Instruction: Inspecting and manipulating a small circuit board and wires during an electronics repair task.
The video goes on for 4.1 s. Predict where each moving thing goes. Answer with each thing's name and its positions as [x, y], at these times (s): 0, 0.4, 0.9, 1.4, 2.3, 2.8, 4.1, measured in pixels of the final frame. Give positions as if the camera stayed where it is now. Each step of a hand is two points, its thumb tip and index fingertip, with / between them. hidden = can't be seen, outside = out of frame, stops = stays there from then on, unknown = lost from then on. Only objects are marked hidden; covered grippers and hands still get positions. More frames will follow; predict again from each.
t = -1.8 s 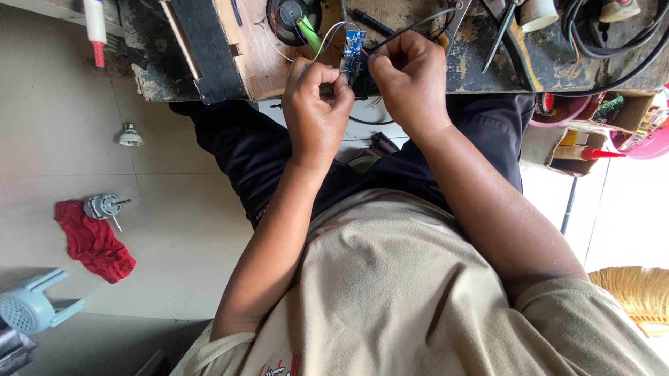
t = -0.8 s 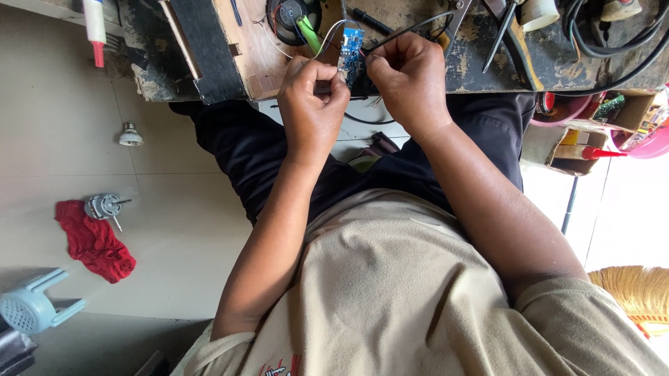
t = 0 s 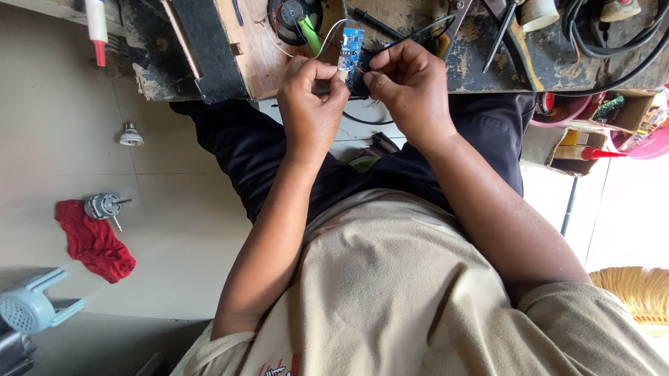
thin black cable with red lead: [413, 33] [411, 47] [411, 48] [412, 24] [406, 19] [405, 17] [411, 28]
right hand: [363, 74]/[375, 68] [366, 82]/[365, 73] [366, 78]/[361, 78] [370, 57]/[376, 64] [371, 56]/[376, 65] [369, 50]/[376, 62] [361, 79]/[367, 82]

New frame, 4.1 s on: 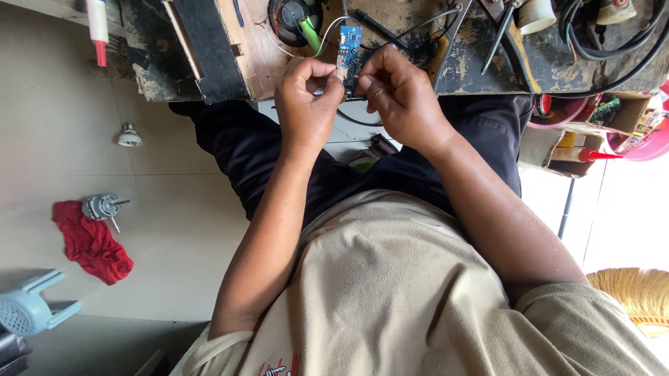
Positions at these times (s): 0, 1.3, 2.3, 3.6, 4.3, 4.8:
small blue circuit board: [348, 56] [352, 63] [348, 67] [350, 77] [349, 85] [351, 86]
left hand: [338, 71]/[337, 74] [334, 83]/[344, 60] [341, 76]/[344, 57] [345, 72]/[347, 58] stops
right hand: [361, 80]/[367, 82] [384, 56]/[387, 61] [376, 63]/[381, 66] [372, 71]/[372, 69] [368, 84]/[371, 87] [369, 87]/[374, 92]

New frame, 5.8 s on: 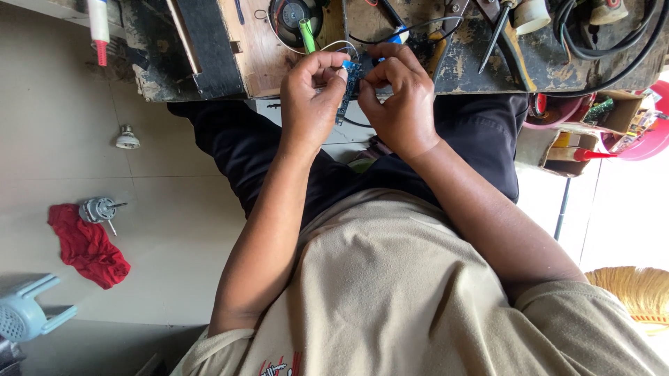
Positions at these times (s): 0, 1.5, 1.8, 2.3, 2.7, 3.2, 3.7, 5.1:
right hand: [368, 82]/[374, 89] [368, 85]/[371, 88] [367, 84]/[372, 88] [368, 85]/[371, 88] [367, 84]/[370, 88] [367, 86]/[370, 89] [368, 78]/[371, 85] [372, 73]/[368, 72]

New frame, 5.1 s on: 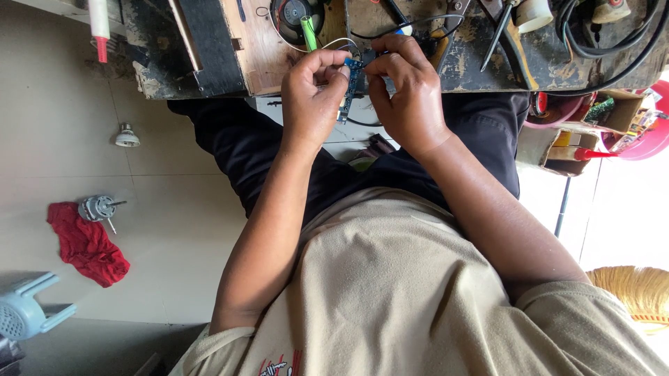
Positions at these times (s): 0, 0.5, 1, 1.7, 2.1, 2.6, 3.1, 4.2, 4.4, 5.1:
thin black cable with red lead: [415, 21] [414, 19] [413, 15] [416, 37] [413, 61] [409, 77] [410, 79] [423, 66] stops
blue cylindrical battery: [402, 31] [402, 31] [402, 31] [402, 31] [391, 51] [387, 65] stops
right hand: [373, 70]/[370, 69] [372, 73]/[368, 74] [375, 69]/[371, 69] [374, 74]/[370, 72] [371, 89]/[367, 96] [370, 105]/[366, 112] [367, 109]/[364, 113] [368, 99]/[373, 102] [364, 98]/[370, 102] [373, 101]/[370, 101]

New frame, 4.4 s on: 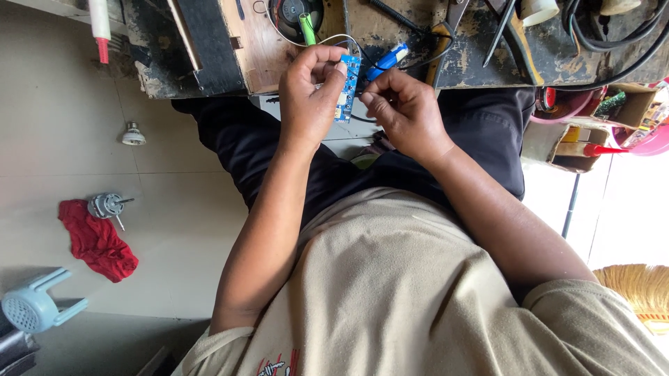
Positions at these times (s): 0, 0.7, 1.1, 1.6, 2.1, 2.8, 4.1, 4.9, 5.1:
thin black cable with red lead: [424, 62] [423, 63] [422, 60] [420, 65] [420, 65] [419, 65] [421, 68] [425, 75] [425, 75]
right hand: [364, 96]/[370, 100] [372, 98]/[369, 99] [369, 100]/[371, 83] [368, 99]/[363, 84] stops

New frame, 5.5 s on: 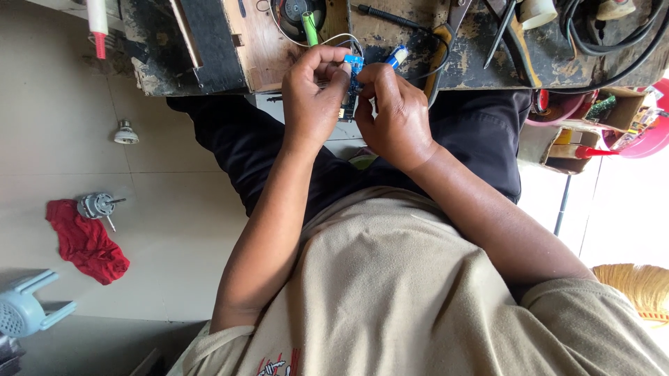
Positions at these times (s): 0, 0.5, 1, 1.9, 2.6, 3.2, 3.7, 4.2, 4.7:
thin black cable with red lead: [428, 74] [429, 73] [443, 63] [445, 55] [449, 52] stops
blue cylindrical battery: [394, 59] [396, 58] [397, 54] [388, 65] [386, 73] [384, 80] [383, 80] [384, 80] [399, 48]
right hand: [371, 95]/[363, 81] [373, 96]/[364, 79] [375, 95]/[369, 77] [365, 81]/[368, 65] [376, 73]/[371, 63] [377, 77]/[368, 72] [373, 78]/[362, 69] [373, 77]/[363, 71] [382, 70]/[378, 66]

